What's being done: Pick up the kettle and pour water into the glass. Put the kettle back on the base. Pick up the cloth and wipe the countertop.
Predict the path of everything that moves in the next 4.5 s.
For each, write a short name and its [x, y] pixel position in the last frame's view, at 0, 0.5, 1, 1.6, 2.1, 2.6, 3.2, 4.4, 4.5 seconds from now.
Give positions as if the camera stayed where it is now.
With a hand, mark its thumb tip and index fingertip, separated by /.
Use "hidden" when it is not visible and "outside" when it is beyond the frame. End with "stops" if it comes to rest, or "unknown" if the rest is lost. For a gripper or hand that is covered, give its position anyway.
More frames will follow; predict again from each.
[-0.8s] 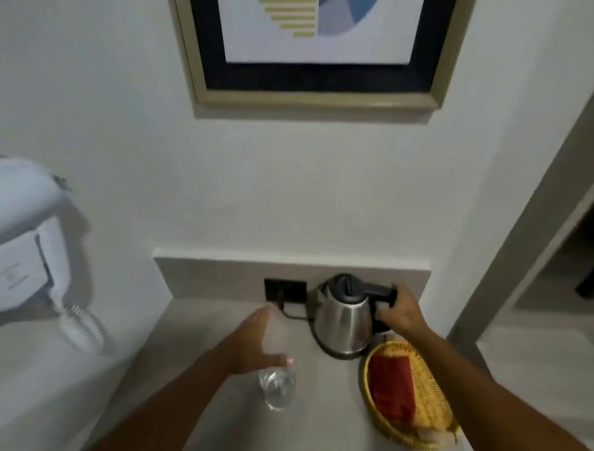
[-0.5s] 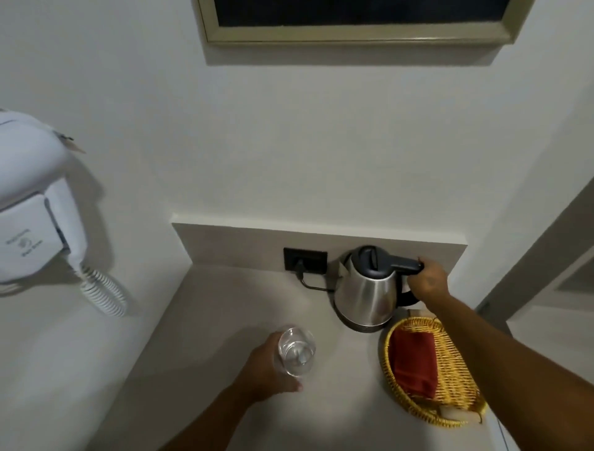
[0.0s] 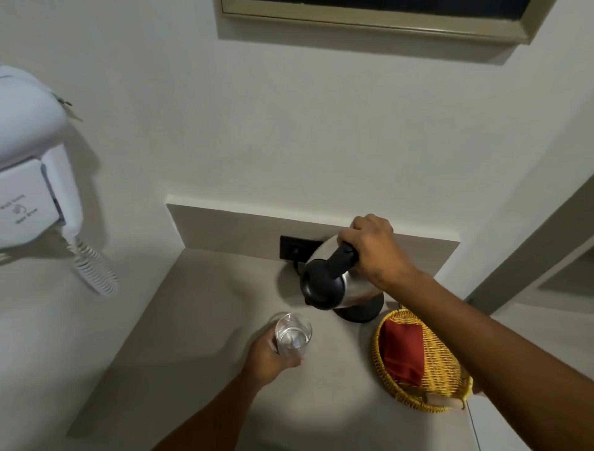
stainless steel electric kettle: [340, 276] [332, 254] [332, 249] [335, 248] [340, 258] [344, 273] [361, 279] [365, 276] [365, 276]
red cloth: [402, 352] [402, 352] [402, 352] [402, 352] [402, 352] [402, 352] [402, 352] [364, 328] [339, 336]
left hand: [300, 368]/[294, 330] [307, 369]/[294, 331] [308, 370]/[292, 328] [309, 371]/[293, 327] [309, 371]/[296, 330] [307, 371]/[295, 331] [304, 374]/[294, 334] [302, 369]/[286, 315] [304, 365]/[296, 320]
right hand: [348, 254]/[343, 249] [326, 247]/[322, 244] [326, 243]/[318, 244] [326, 240]/[319, 242] [332, 252]/[326, 252] [359, 256]/[352, 246] [398, 260]/[394, 250] [351, 331]/[369, 313] [325, 339]/[341, 321]

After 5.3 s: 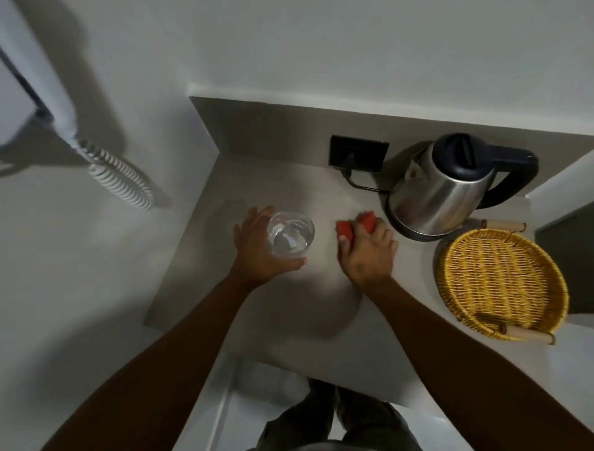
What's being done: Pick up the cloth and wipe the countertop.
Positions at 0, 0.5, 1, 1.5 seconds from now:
clear drinking glass: [290, 234] [287, 244] [317, 246] [366, 251]
red cloth: [356, 229] [372, 236] [380, 280] [499, 254]
left hand: [309, 261]/[275, 209] [306, 270]/[272, 220] [333, 276]/[307, 224] [380, 284]/[369, 239]
right hand: [343, 238]/[356, 223] [356, 245]/[371, 229] [364, 290]/[377, 266] [473, 254]/[500, 246]

